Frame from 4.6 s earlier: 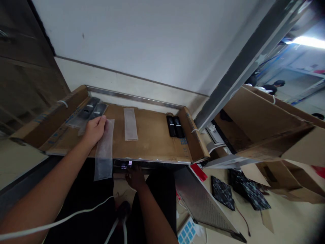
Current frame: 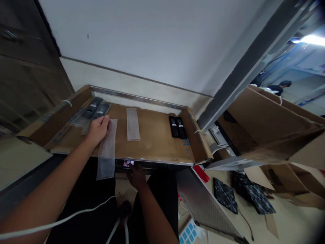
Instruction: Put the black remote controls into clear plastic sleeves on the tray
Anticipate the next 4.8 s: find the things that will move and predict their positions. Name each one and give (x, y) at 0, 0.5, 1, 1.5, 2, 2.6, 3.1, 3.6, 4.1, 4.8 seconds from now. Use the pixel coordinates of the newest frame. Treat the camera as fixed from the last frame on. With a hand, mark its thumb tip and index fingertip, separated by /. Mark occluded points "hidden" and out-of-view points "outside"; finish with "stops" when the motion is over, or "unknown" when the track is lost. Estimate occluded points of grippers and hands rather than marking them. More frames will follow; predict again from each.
clear plastic sleeve: (107, 149) (107, 149) (107, 149) (107, 149) (107, 149) (107, 149) (107, 149) (107, 149) (114, 152) (137, 120)
left hand: (108, 117)/(108, 126) (108, 117)/(108, 126) (108, 117)/(108, 126) (108, 117)/(108, 126) (108, 117)/(108, 126) (108, 117)/(108, 126) (108, 117)/(108, 126) (108, 117)/(108, 125) (113, 119)/(111, 120) (107, 115)/(108, 120)
right hand: (127, 174)/(129, 163) (125, 178)/(127, 167) (128, 175)/(129, 167) (129, 174)/(130, 166) (130, 175)/(129, 165) (130, 176)/(128, 166) (130, 175)/(128, 166) (127, 164)/(117, 168) (118, 170)/(118, 172) (150, 128)/(150, 129)

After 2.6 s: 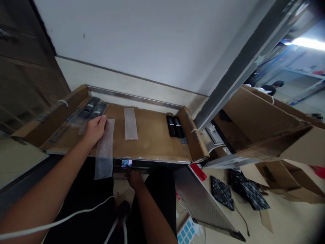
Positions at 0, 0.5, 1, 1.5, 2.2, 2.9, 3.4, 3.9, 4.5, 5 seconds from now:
clear plastic sleeve: (105, 149) (105, 149) (104, 149) (111, 152) (134, 120) (128, 124) stops
black remote control: (99, 111) (99, 111) (99, 111) (99, 111) (99, 111) (99, 111) (98, 111) (103, 138) (112, 192) (111, 197)
clear plastic sleeve: (95, 115) (95, 115) (95, 115) (95, 115) (95, 115) (95, 115) (96, 114) (102, 140) (111, 187) (110, 189)
left hand: (106, 117)/(106, 126) (105, 117)/(106, 126) (105, 117)/(106, 125) (111, 119)/(109, 120) (104, 115)/(106, 119) (107, 117)/(109, 121) (106, 121)/(101, 115) unknown
right hand: (128, 175)/(126, 166) (128, 175)/(126, 166) (125, 163)/(116, 168) (116, 169)/(116, 172) (148, 127)/(148, 128) (143, 131)/(140, 132) (148, 131)/(143, 135) (127, 165)/(126, 164) (107, 218)/(110, 208) (103, 226)/(110, 207)

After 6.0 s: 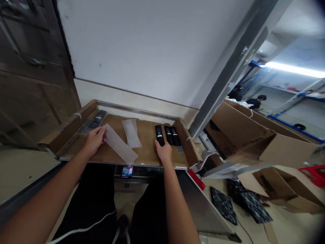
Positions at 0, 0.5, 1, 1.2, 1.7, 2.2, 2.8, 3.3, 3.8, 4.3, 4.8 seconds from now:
clear plastic sleeve: (120, 144) (120, 147) (121, 146) (121, 146) (121, 145) (140, 134) (132, 133) stops
left hand: (106, 128)/(107, 132) (108, 128)/(108, 132) (108, 129)/(108, 131) (108, 129)/(109, 131) (109, 128)/(110, 131) (133, 114)/(135, 116) (113, 120)/(110, 117) (116, 127)/(117, 128) stops
right hand: (156, 141)/(158, 144) (160, 141)/(171, 139) (161, 139)/(163, 137) (154, 139)/(155, 138) (150, 138)/(148, 141) (148, 141)/(148, 145) (143, 143)/(144, 141) (130, 182)/(130, 175) (127, 186)/(126, 179) (129, 184)/(132, 173) (129, 184)/(132, 174)

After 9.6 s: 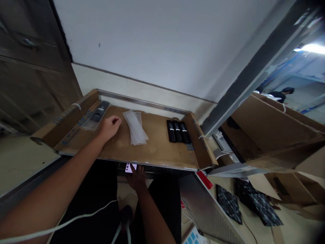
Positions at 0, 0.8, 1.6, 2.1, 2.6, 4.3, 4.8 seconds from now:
right hand: (127, 176)/(131, 164) (127, 175)/(131, 164) (133, 168)/(135, 168) unknown

